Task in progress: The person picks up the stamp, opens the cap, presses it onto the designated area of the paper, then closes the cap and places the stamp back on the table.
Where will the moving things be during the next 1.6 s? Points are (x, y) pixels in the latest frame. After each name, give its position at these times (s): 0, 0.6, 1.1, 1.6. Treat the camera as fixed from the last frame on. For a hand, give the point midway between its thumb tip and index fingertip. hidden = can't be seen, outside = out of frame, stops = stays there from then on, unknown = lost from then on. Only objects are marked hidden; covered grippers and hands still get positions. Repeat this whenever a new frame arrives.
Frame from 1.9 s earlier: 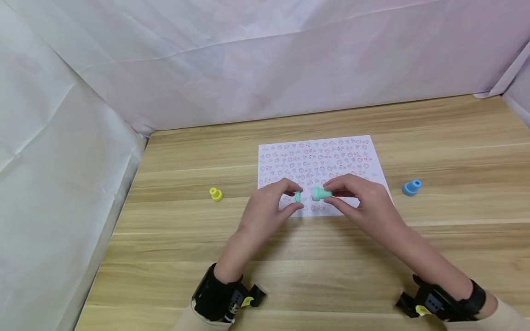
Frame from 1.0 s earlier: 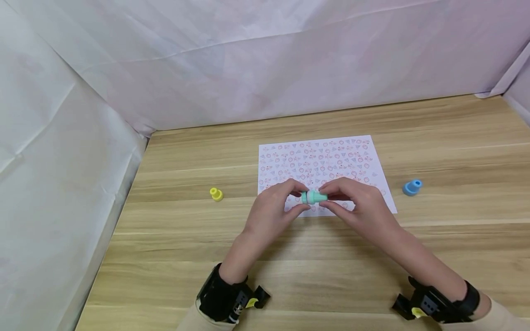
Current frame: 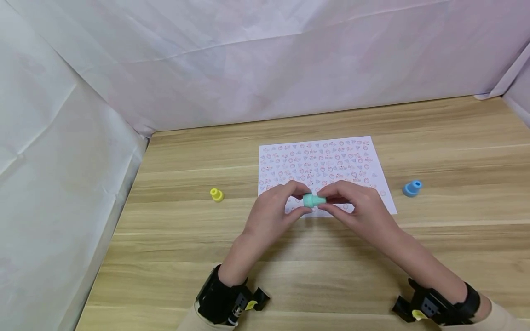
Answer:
mint green stamp: (315, 200) (314, 204) (315, 203) (331, 190)
mint green stamp cap: (306, 200) (305, 205) (305, 204) (324, 191)
left hand: (311, 203) (312, 202) (311, 200) (303, 196)
right hand: (320, 205) (319, 208) (321, 206) (337, 194)

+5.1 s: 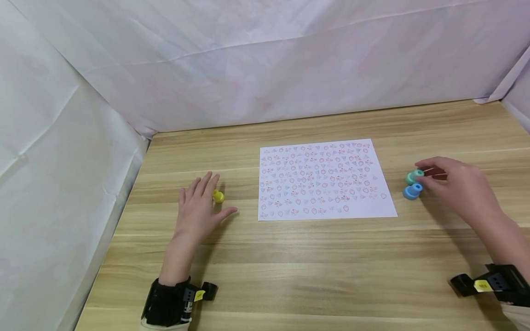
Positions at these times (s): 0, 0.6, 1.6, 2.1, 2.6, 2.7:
yellow stamp: (218, 196) (219, 197) (224, 193) (234, 192) (249, 192) (254, 193)
yellow stamp cap: (219, 200) (222, 200) (230, 195) (240, 193) (256, 193) (261, 193)
left hand: (225, 192) (221, 198) (225, 195) (234, 194) (251, 195) (254, 195)
right hand: (420, 172) (424, 169) (426, 162) (421, 162) (402, 167) (399, 168)

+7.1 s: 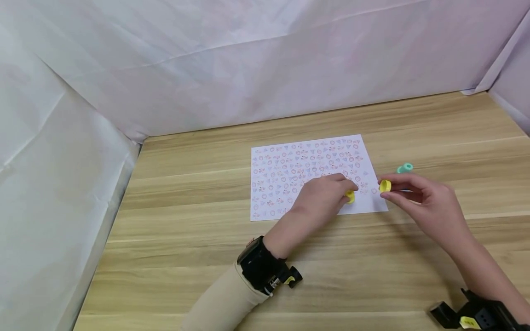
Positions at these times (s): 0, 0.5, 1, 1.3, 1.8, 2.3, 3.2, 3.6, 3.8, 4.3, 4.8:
yellow stamp: hidden hidden hidden hidden hidden hidden (350, 197) (333, 194) (332, 198) (328, 205) (329, 206)
yellow stamp cap: hidden (383, 187) (384, 188) (384, 189) (387, 189) (386, 190) (385, 192) (368, 193) (357, 196) (344, 205) (342, 206)

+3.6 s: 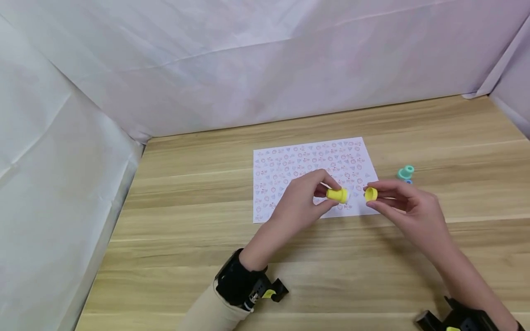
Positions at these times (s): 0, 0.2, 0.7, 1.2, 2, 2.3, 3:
yellow stamp: (337, 195) (336, 199) (332, 206) (333, 207) (330, 208) (327, 215) (356, 192)
yellow stamp cap: (371, 194) (360, 197) (348, 206) (346, 207) (340, 208) (338, 215) (367, 194)
left hand: (340, 198) (338, 202) (336, 208) (336, 210) (332, 211) (330, 218) (317, 211)
right hand: (371, 197) (361, 200) (349, 209) (345, 211) (340, 212) (334, 219) (356, 199)

